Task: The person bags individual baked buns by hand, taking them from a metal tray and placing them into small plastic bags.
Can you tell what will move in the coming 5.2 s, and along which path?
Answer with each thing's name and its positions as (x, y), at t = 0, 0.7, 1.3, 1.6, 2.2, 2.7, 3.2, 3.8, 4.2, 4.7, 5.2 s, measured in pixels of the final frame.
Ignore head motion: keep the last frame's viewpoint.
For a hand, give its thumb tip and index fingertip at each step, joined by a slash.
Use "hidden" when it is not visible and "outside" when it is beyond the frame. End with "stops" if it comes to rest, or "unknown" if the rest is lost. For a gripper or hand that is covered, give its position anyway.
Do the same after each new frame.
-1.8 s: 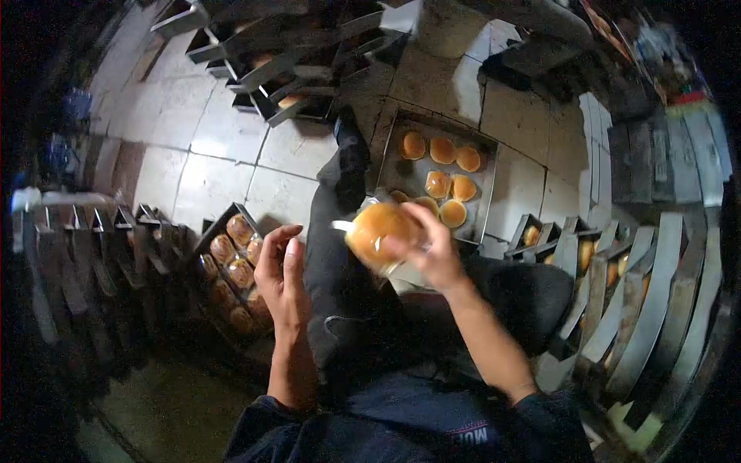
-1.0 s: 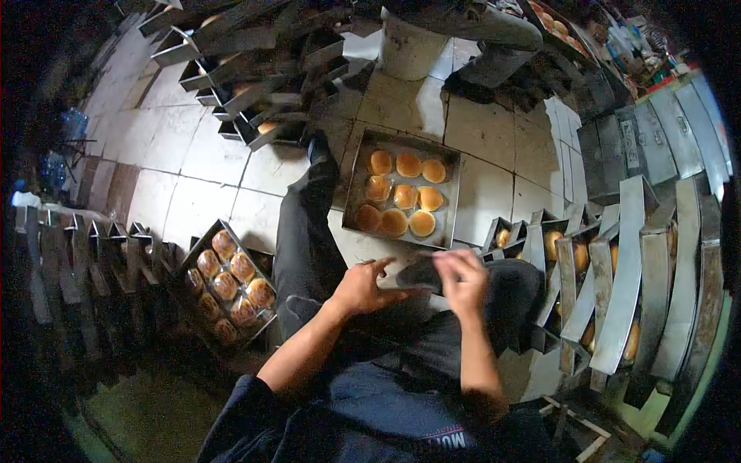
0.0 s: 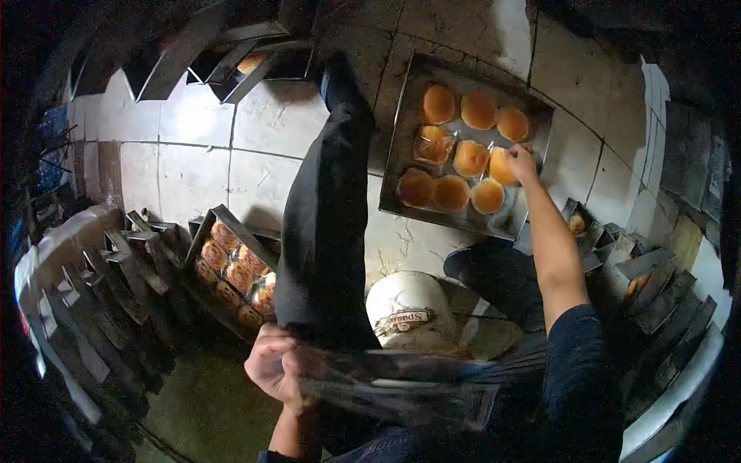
golden round bun: (502, 166) (508, 170) (537, 178) (456, 349) outside (367, 411) (356, 390) (355, 386) (339, 361) (281, 328) (405, 407)
small clear plastic bag: (399, 385) (429, 417) (392, 461) outside hidden outside outside hidden hidden outside hidden
left hand: (287, 352)/(291, 338) (320, 348)/(324, 347) (309, 343)/(312, 343) (331, 386)/(333, 365) outside outside outside/(366, 459) outside outside outside/(287, 460) outside
right hand: (508, 151)/(511, 153) (497, 195)/(508, 178) (558, 182)/(550, 177) (497, 403)/(501, 366) outside outside outside outside outside outside/(449, 456) outside

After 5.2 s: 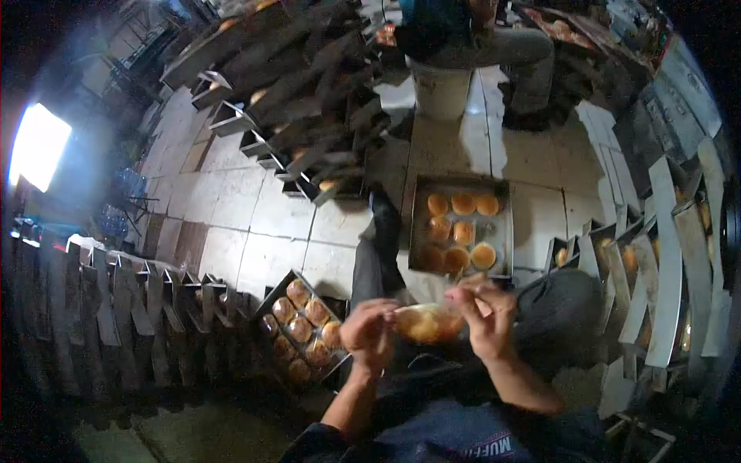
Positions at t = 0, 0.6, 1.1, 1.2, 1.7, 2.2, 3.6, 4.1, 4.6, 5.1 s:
golden round bun: (426, 324) (398, 295) (398, 324) (387, 312) (480, 246) (489, 229) stops
golden round bun: (483, 256) (483, 256) (483, 256) (483, 256) (483, 256) (483, 256) (482, 225) (427, 280) (379, 267) (419, 266)
small clear plastic bag: (424, 322) (362, 256) (387, 294) (376, 276) (457, 231) (484, 223) hidden hidden hidden hidden
small clear plastic bag: hidden hidden hidden hidden hidden (462, 310) (409, 258) (427, 282) (383, 279) (426, 284)
left hand: (389, 314)/(392, 307) (360, 285)/(355, 284) (359, 328)/(360, 332) (350, 309)/(354, 319) (377, 272)/(376, 270) (457, 312)/(451, 304) (367, 243)/(368, 243) (378, 258)/(392, 236) (352, 275)/(383, 250) (380, 268)/(405, 248)
right hand: (459, 297)/(453, 295) (392, 266)/(403, 268) (429, 308)/(435, 318) (423, 290)/(429, 289) (480, 235)/(485, 239) (469, 308)/(468, 305) (505, 225)/(498, 224) (442, 317)/(439, 290) (430, 369)/(417, 352) (430, 359)/(432, 354)

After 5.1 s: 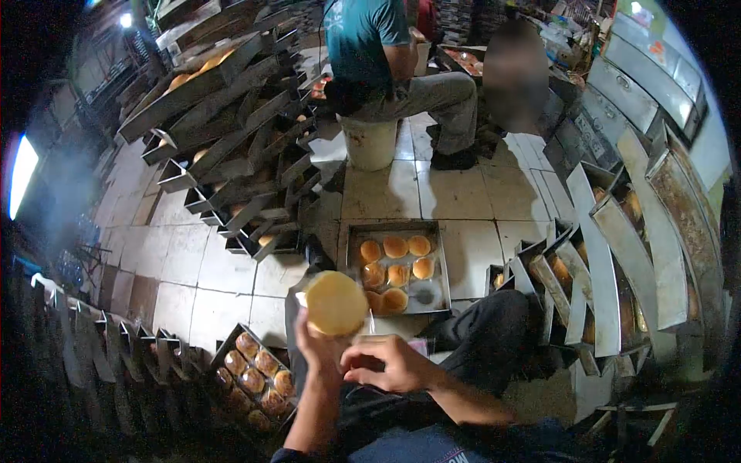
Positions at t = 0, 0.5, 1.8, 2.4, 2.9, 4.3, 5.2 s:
golden round bun: (336, 304) (330, 305) (348, 301) (317, 302) (309, 302) (319, 310) (396, 302)
small clear plastic bag: (342, 318) (324, 318) (293, 316) (309, 312) (317, 307) (301, 293) (377, 292)
left hand: (301, 308)/(325, 290) (306, 303)/(323, 293) (291, 305)/(315, 291) (290, 298)/(315, 288) (284, 298)/(316, 285) (273, 312)/(279, 316) (278, 322)/(280, 320)
right hand: (352, 382)/(354, 378) (344, 406)/(345, 397) (314, 369)/(313, 363) (335, 408)/(338, 403) (401, 403)/(399, 398) (320, 276)/(331, 290) (389, 291)/(400, 284)

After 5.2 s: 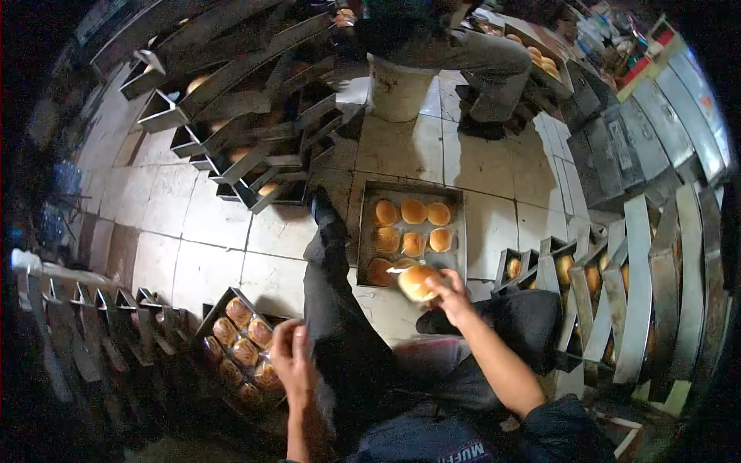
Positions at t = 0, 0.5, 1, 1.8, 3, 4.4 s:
golden round bun: (419, 282) (442, 269) stops
golden round bun: (410, 274) (410, 274) (410, 274) (409, 271) (397, 310) (355, 337)
small clear plastic bag: (417, 281) (450, 279) hidden hidden hidden hidden
small clear plastic bag: hidden (427, 342) (431, 327) (377, 297) (405, 320) (362, 351)
left hand: (307, 330)/(307, 324) (425, 348)/(421, 342) (395, 309)/(397, 314) (325, 279)/(326, 289) (424, 348)/(411, 305) (321, 372)/(315, 369)
right hand: (429, 281)/(437, 269) (437, 335)/(436, 330) (489, 315)/(487, 311) (419, 262)/(424, 266) (428, 380)/(433, 346) (412, 360)/(414, 353)

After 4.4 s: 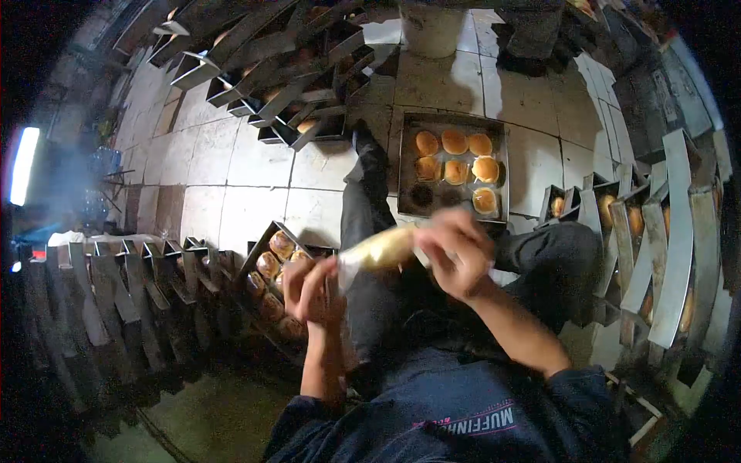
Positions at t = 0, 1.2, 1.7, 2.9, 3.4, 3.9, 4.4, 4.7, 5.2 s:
golden round bun: (382, 249) (388, 236) (390, 243) (455, 198) stops
golden round bun: (485, 169) (485, 169) (485, 169) (485, 169) (485, 169) (485, 169) (481, 169) (437, 205) (394, 277)
small clear plastic bag: (380, 251) (381, 239) (380, 234) (449, 193) hidden hidden hidden hidden hidden
small clear plastic bag: hidden hidden hidden (459, 258) (476, 246) (393, 220) (396, 199) (402, 208) (383, 226)
left hand: (334, 268)/(327, 263) (348, 247)/(340, 245) (336, 249)/(339, 254) (447, 271)/(448, 259) (445, 242)/(444, 237) (339, 184)/(343, 193) (345, 184)/(349, 189) (374, 188)/(374, 185) (361, 330)/(332, 216)
right hand: (423, 253)/(425, 244) (417, 230)/(419, 225) (415, 213)/(421, 234) (463, 244)/(464, 243) (523, 226)/(520, 218) (462, 183)/(470, 164) (481, 164)/(487, 160) (458, 214)/(453, 202) (432, 335)/(408, 311)

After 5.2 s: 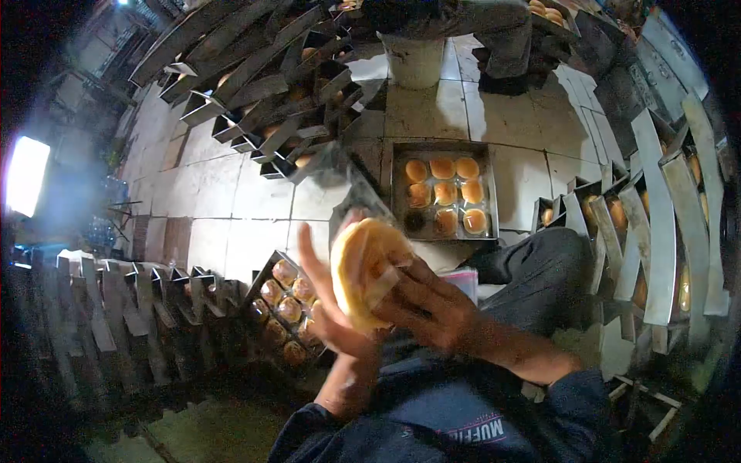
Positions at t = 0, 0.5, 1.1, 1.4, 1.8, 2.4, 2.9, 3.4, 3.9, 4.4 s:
golden round bun: (368, 273) (373, 222) (337, 231) (402, 293) (376, 273) (371, 248) (370, 282) (417, 216) stops
small clear plastic bag: (353, 226) (376, 234) (342, 246) (400, 281) (370, 271) (355, 235) (351, 265) (387, 209) hidden hidden
small clear plastic bag: hidden hidden hidden hidden hidden hidden hidden hidden (451, 269) (374, 210)
left hand: (322, 288)/(311, 218) (364, 250)/(365, 214) (309, 231)/(341, 213) (373, 270)/(387, 252) (331, 270)/(325, 265) (317, 246)/(321, 250) (315, 266)/(319, 271) (432, 272)/(426, 251) (439, 266)/(431, 263) (332, 214)/(335, 220)
right hand: (403, 321)/(375, 294) (392, 281)/(379, 234) (424, 390)/(421, 384) (424, 273)/(425, 262) (404, 248)/(406, 242) (377, 202)/(387, 217) (368, 270)/(358, 239) (449, 255)/(457, 254) (474, 241)/(472, 236) (412, 177)/(412, 185)

